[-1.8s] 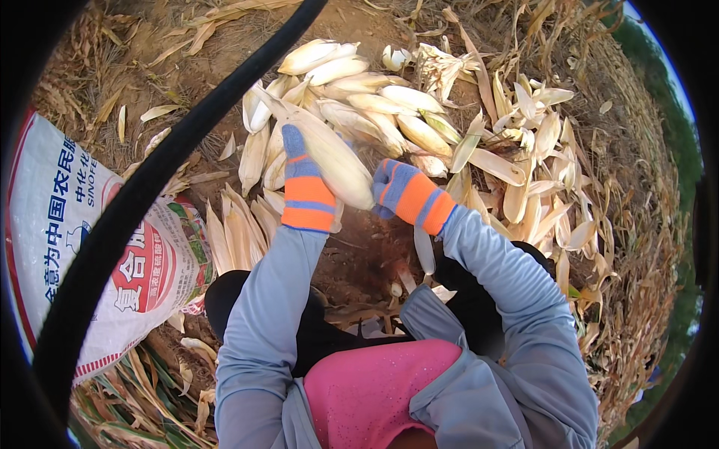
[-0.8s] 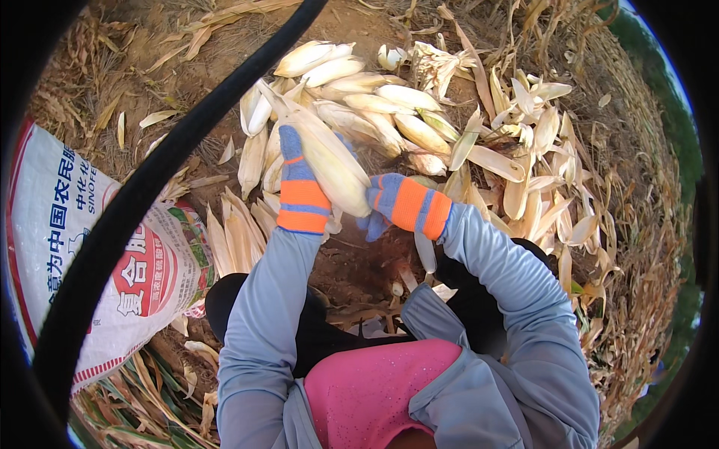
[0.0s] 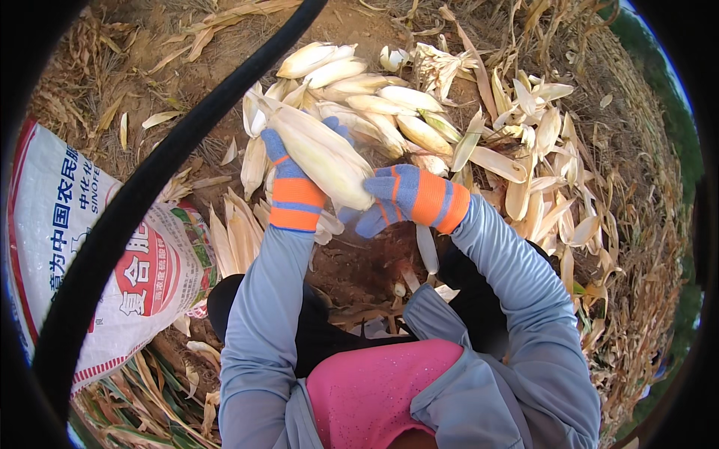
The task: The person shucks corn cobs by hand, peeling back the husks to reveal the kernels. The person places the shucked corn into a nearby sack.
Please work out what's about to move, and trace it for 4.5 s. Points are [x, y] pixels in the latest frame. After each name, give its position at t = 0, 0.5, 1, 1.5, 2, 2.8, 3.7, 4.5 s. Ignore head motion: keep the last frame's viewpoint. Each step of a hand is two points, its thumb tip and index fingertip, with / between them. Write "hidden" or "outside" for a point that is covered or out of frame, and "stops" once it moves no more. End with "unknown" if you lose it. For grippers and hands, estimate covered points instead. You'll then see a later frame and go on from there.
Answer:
ear of corn: [324, 157] [338, 123] [322, 126] [318, 152] [368, 191] [371, 200] [372, 198] [385, 186]
left hand: [274, 127]/[314, 118] [335, 138]/[331, 119] [321, 132]/[315, 115] [249, 145]/[329, 117] [335, 149]/[387, 165] [355, 161]/[394, 187] [348, 155]/[395, 175] [379, 182]/[397, 177]
right hand: [369, 183]/[358, 200] [378, 169]/[373, 148] [374, 168]/[376, 136] [388, 150]/[382, 135] [385, 134]/[377, 134] [388, 140]/[384, 140] [389, 135]/[398, 142] [417, 121]/[417, 130]

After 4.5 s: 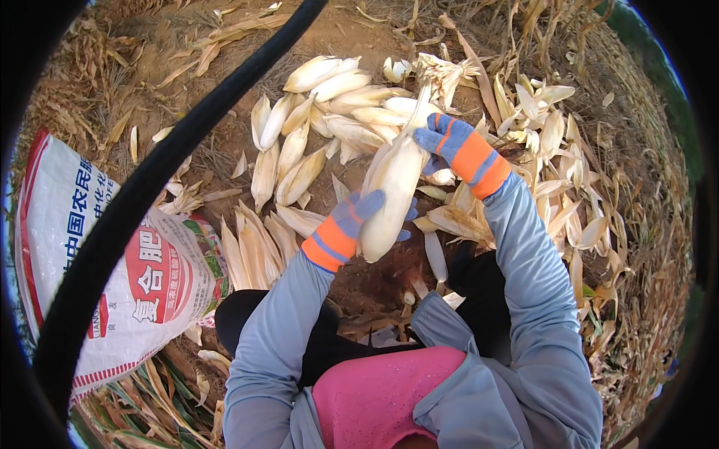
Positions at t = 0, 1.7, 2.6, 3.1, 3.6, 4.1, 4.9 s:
ear of corn: [390, 196] [375, 179] [301, 167] [265, 169] [265, 171] [255, 187] [379, 191]
pale outer corn husk: hidden hidden [398, 161] [377, 155] [386, 170] hidden hidden
left hand: [383, 193]/[402, 188] [358, 143]/[376, 134] [286, 154]/[291, 147] [304, 164]/[262, 140] [222, 167]/[254, 148] [217, 168]/[237, 164] [379, 185]/[371, 173]
right hand: [417, 132]/[418, 141] [387, 166]/[390, 165] [438, 170]/[401, 139] [464, 128]/[427, 114] [476, 116]/[465, 121] [538, 133]/[547, 122] [393, 173]/[393, 170]

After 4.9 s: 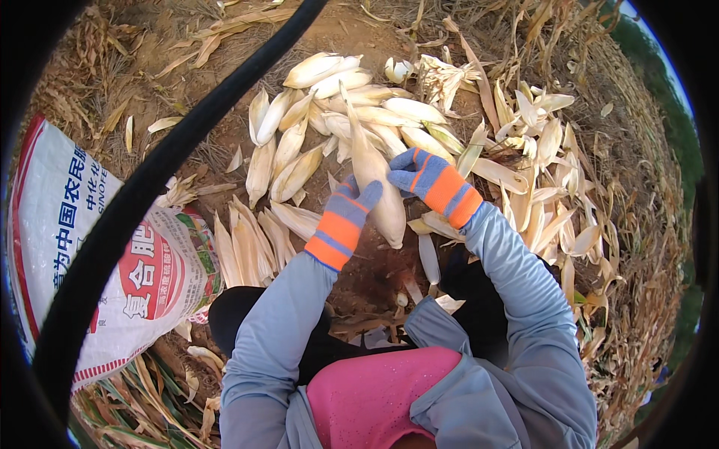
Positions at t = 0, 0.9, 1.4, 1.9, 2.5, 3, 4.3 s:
ear of corn: [379, 191] [384, 197] [379, 209] [304, 177] [235, 170] [378, 214] [390, 210]
thin corn husk strip: hidden hidden hidden [376, 203] [414, 171] hidden hidden
left hand: [379, 186]/[371, 173] [399, 200]/[386, 173] [371, 161]/[384, 158] [269, 167]/[294, 160] [201, 160]/[230, 145] [347, 164]/[383, 167] [374, 185]/[376, 167]
right hand: [394, 174]/[394, 171] [399, 159]/[405, 167] [394, 153]/[399, 155] [398, 189]/[403, 195] [430, 179]/[441, 181] [390, 169]/[389, 164] [395, 158]/[404, 173]

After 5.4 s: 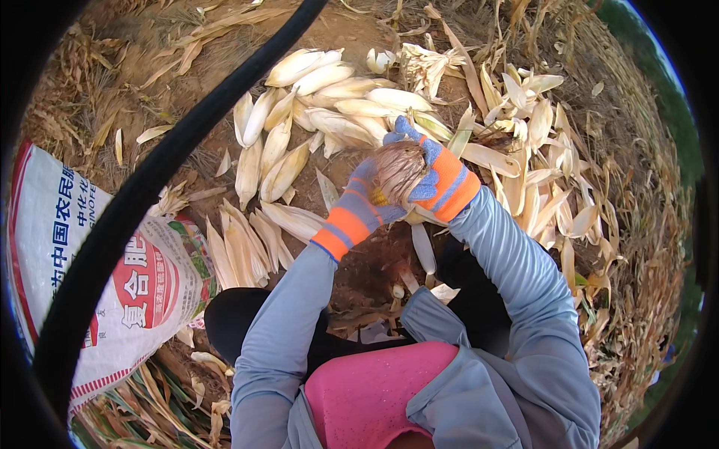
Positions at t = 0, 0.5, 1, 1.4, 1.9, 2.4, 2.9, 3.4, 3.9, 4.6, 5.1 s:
ear of corn: [388, 189] [377, 199] [346, 207] [373, 201] [382, 200] [365, 195] [354, 188] [358, 193] [372, 199] [409, 133] [316, 186]
streaked corn husk bunch: [399, 166] [430, 148] [372, 128] [391, 121] [389, 123] [448, 88] hidden hidden hidden hidden hidden
left hand: [408, 191]/[403, 160] [397, 216]/[376, 188] [371, 191]/[339, 169] [394, 204]/[375, 183] [403, 213]/[375, 191] [386, 198]/[369, 177] [333, 160]/[352, 159] [337, 162]/[364, 164] [345, 166]/[367, 168] [404, 265]/[400, 232] [335, 195]/[324, 166]
right hand: [407, 126]/[386, 142] [473, 88]/[472, 105] [375, 167]/[372, 161] [372, 157]/[372, 151] [383, 162]/[373, 149] [463, 77]/[444, 98] [391, 182]/[391, 180] [430, 117]/[429, 133] [385, 186]/[387, 180] [418, 107]/[404, 113] [345, 174]/[334, 146]

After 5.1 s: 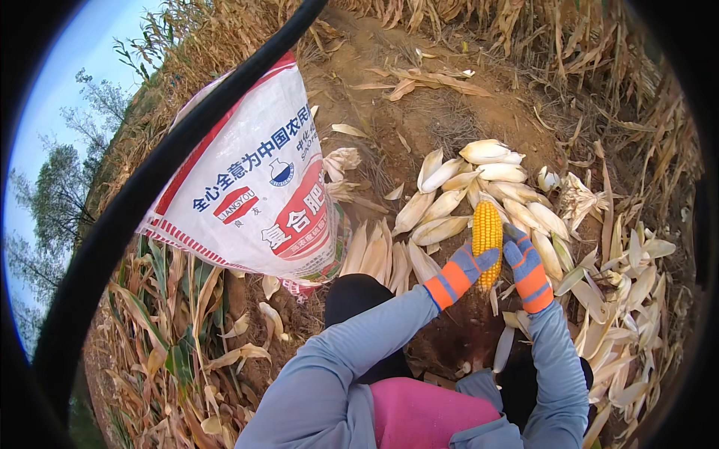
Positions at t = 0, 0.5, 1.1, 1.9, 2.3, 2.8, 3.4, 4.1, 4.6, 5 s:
ear of corn: [486, 242] [222, 46] hidden hidden hidden hidden hidden hidden hidden hidden
brownish corn husk bunch: hidden hidden hidden hidden hidden hidden hidden [553, 260] [595, 225] [614, 229]
left hand: [499, 252]/[497, 233] [200, 42]/[230, 27] [444, 141]/[461, 144] [514, 274]/[515, 279] [481, 326]/[486, 313] [461, 334]/[484, 323] [464, 337]/[487, 328] [485, 337]/[488, 324] [507, 310]/[516, 284] [557, 299]/[567, 274]
right hand: [508, 245]/[508, 225] [508, 255]/[503, 253] [526, 248]/[521, 248] [515, 291]/[519, 286] [508, 302]/[511, 303] [540, 278]/[546, 267] [548, 302]/[553, 298] [563, 284]/[563, 280] [592, 247]/[591, 246] [626, 227]/[620, 224]

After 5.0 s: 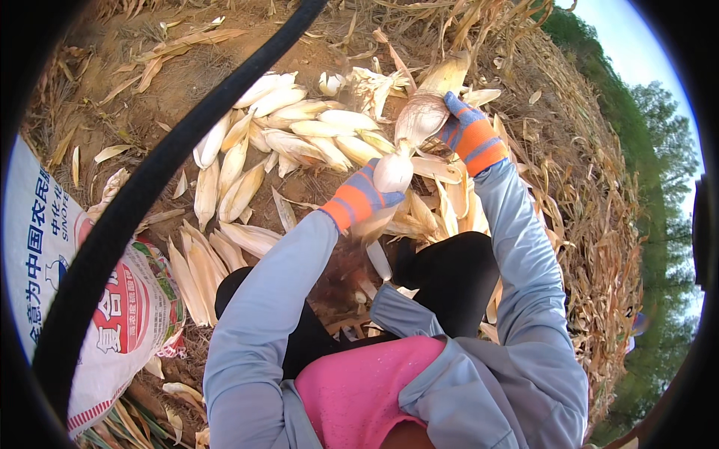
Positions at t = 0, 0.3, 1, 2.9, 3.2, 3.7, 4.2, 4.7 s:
ear of corn: [384, 193] [380, 213] [363, 213] [343, 206] [339, 206] [341, 203] [344, 211] [356, 216]
brownish corn husk bunch: [431, 101] [390, 132] [372, 124] [459, 125] hidden hidden hidden hidden
long corn husk leaf: hidden hidden hidden hidden [404, 84] [417, 89] [410, 71] [489, 120]
left hand: [398, 193]/[393, 165] [404, 183]/[412, 166] [386, 204]/[385, 174] [357, 142]/[360, 150] [352, 129]/[355, 137] [356, 142]/[359, 147] [351, 141]/[357, 147] [378, 146]/[392, 151]
right hand: [447, 95]/[435, 94] [400, 135]/[383, 137] [385, 152]/[378, 142] [429, 108]/[419, 102] [424, 101]/[405, 103] [377, 123]/[367, 122] [369, 116]/[358, 116] [478, 110]/[463, 96]

